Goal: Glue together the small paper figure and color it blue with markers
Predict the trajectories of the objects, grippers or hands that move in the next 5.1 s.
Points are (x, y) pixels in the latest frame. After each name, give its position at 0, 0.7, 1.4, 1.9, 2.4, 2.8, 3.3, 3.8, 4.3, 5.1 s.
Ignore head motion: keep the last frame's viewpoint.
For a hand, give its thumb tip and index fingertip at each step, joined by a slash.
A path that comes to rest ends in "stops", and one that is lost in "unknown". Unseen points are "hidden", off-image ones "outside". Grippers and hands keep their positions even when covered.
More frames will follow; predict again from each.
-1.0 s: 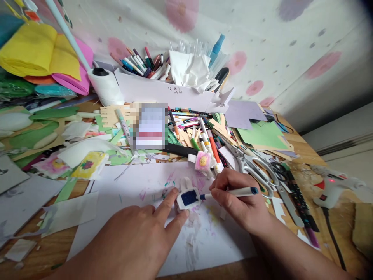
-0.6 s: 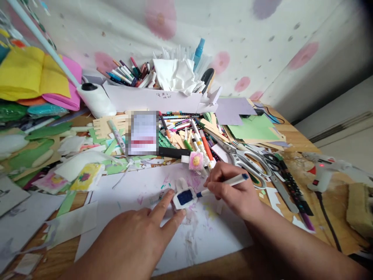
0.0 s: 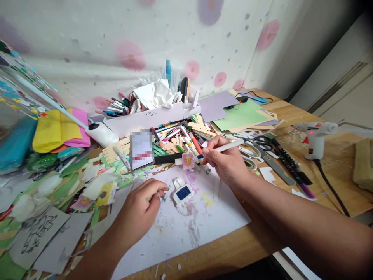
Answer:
white marker with dark blue ends: (220, 149) (216, 151) (203, 171) (207, 164) (207, 165) (215, 156) (210, 160) (204, 168) (201, 171) (203, 167)
white marker cap: hidden hidden hidden (157, 196) (157, 200) (157, 195) (158, 190) (159, 184) (164, 187) hidden
left hand: (158, 192)/(167, 192) (172, 202)/(172, 193) (172, 202)/(174, 193) (179, 207)/(171, 176) (174, 204)/(174, 190) (173, 201)/(171, 192) (155, 203)/(163, 191) (163, 187)/(162, 184) (167, 190)/(164, 189) (176, 202)/(169, 192)
right hand: (201, 150)/(209, 152) (198, 152)/(203, 155) (183, 187)/(187, 176) (185, 178)/(192, 170) (185, 175)/(189, 168) (205, 148)/(191, 152) (198, 159)/(201, 159) (202, 161)/(199, 166) (198, 165)/(201, 169) (184, 170)/(195, 173)

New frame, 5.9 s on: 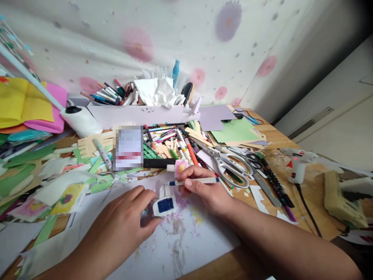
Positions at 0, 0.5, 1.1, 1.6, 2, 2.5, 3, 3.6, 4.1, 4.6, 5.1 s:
white marker with dark blue ends: (194, 181) (196, 181) (192, 188) (192, 190) (194, 190) (191, 202) (197, 229) (188, 207) (223, 180) hidden hidden
white marker cap: hidden (142, 194) (147, 200) (150, 199) (148, 201) (149, 205) (148, 210) (145, 218) hidden hidden hidden
left hand: (154, 215)/(154, 207) (147, 193)/(150, 186) (154, 200)/(148, 198) (148, 196)/(148, 199) (152, 197)/(149, 201) (147, 206)/(152, 209) (145, 208)/(155, 209) (159, 217)/(159, 207) (154, 204)/(152, 188) (145, 200)/(149, 199) (147, 198)/(149, 198)
right hand: (183, 183)/(182, 185) (191, 181)/(193, 182) (188, 195)/(188, 188) (188, 200)/(187, 190) (190, 200)/(189, 190) (180, 212)/(177, 207) (179, 230)/(169, 232) (176, 222)/(175, 215) (202, 180)/(194, 181) (203, 166)/(198, 159) (183, 148)/(183, 142)

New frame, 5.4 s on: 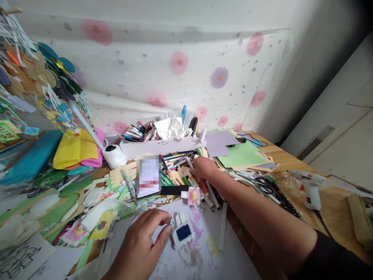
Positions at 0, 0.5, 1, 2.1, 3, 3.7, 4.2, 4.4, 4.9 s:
light blue and yellow marker: hidden hidden hidden (171, 158) (173, 160) (171, 160) (175, 157) (159, 196) (163, 214)
translucent marker cap: hidden hidden hidden hidden hidden hidden (159, 152) (146, 185) (165, 178)
left hand: (167, 223)/(169, 225) (167, 222)/(170, 225) (164, 219)/(168, 224) (162, 223)/(166, 227) (161, 221)/(165, 226) (160, 223)/(163, 226) (160, 218)/(164, 219) (158, 209)/(164, 203) (168, 226)/(170, 228)

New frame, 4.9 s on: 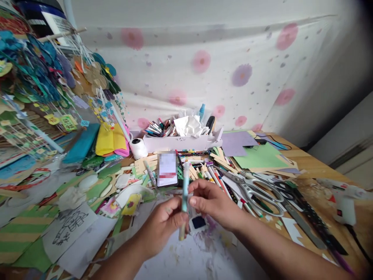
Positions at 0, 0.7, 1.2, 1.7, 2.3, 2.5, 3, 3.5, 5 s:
light blue and yellow marker: (185, 201) (190, 191) (224, 212) (254, 196) (241, 215) (239, 217) (239, 215) (239, 213) (237, 209)
translucent marker cap: (186, 170) (204, 169) hidden hidden hidden hidden hidden hidden hidden
left hand: (189, 211)/(190, 214) (186, 208)/(178, 225) (199, 231)/(192, 227) (192, 231)/(178, 246) (195, 230)/(195, 219) (193, 230)/(194, 224) (192, 231)/(193, 227) stops
right hand: (187, 202)/(190, 202) (205, 180)/(199, 174) (206, 211)/(200, 228) (234, 202)/(235, 209) (216, 214)/(225, 221) (214, 215)/(223, 222) (215, 214)/(225, 222) (215, 213)/(225, 221) (214, 208)/(223, 216)

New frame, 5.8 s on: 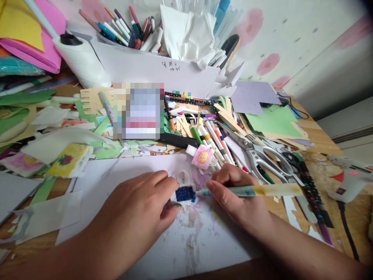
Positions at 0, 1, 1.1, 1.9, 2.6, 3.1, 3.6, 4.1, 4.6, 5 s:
small white paper figure with blue patch: (185, 193) (184, 194) (185, 194) (185, 194) (179, 197) stops
left hand: (168, 201)/(172, 199) (168, 200)/(173, 198) (167, 201)/(173, 198) (168, 201)/(172, 199) (155, 211)/(165, 200) (163, 213)/(171, 197) stops
right hand: (209, 184)/(222, 195) (208, 182)/(223, 194) (209, 181)/(223, 193) (209, 180)/(222, 191) (211, 185)/(220, 193) (209, 187)/(218, 192) stops

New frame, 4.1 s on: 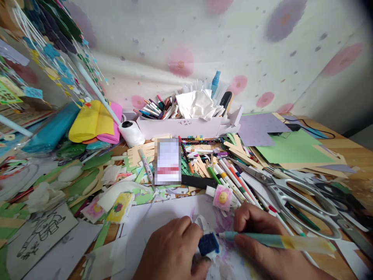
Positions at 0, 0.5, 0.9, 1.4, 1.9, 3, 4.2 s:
left hand: (191, 260)/(198, 246) (192, 259)/(197, 247) (192, 260)/(197, 247) (192, 259)/(197, 246) (191, 258)/(198, 247) (199, 251)/(199, 248) (160, 144)/(165, 140)
right hand: (231, 234)/(243, 237) (233, 227)/(244, 238) (232, 230)/(242, 237) (232, 232)/(244, 238) (234, 230)/(246, 239) (234, 232)/(250, 244) (232, 226)/(244, 236)

